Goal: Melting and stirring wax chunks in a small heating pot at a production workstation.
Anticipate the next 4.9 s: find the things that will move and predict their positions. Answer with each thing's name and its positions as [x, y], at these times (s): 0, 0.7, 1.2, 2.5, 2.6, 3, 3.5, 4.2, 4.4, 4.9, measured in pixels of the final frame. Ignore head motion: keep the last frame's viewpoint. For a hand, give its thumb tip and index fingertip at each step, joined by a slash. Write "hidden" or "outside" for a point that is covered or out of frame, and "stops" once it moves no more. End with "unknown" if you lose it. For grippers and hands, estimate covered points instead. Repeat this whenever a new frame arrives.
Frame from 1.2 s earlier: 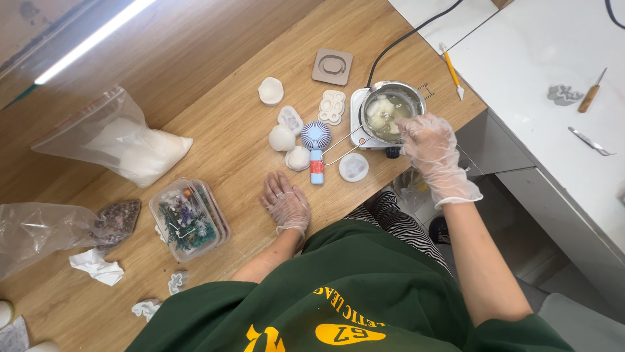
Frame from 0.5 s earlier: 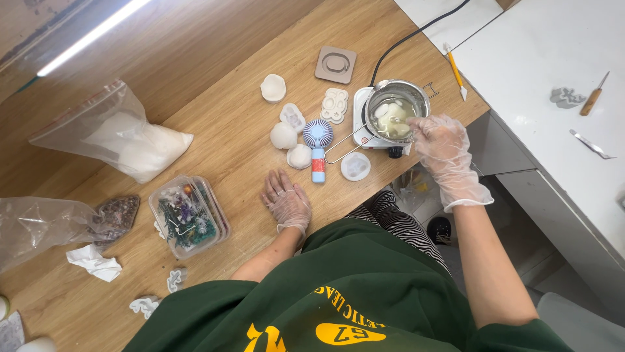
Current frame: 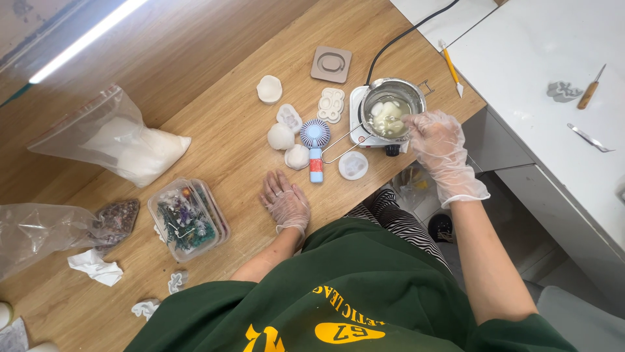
thin metal stirring spoon: [400, 120] [399, 119] [401, 120] [401, 125] [400, 122] [408, 118] [394, 124] [389, 129] [393, 124] [404, 130]

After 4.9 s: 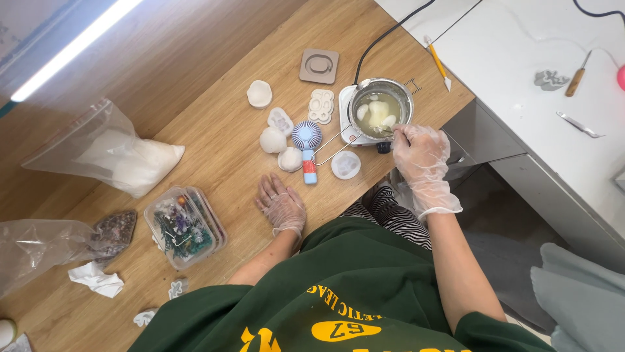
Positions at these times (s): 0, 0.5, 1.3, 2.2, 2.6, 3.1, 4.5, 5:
thin metal stirring spoon: [392, 130] [393, 134] [391, 130] [412, 116] [415, 112] [409, 110] stops
left hand: [291, 189]/[272, 175] [291, 190]/[271, 175] [292, 190]/[273, 175] [294, 189]/[274, 175] [299, 183]/[280, 168] [299, 180]/[279, 166] [274, 228]/[243, 216] [296, 215]/[268, 197]
right hand: [397, 134]/[395, 132] [399, 135]/[399, 133] [405, 127]/[400, 126] [434, 121]/[427, 115] [429, 121]/[430, 109] [451, 112]/[461, 99] unknown

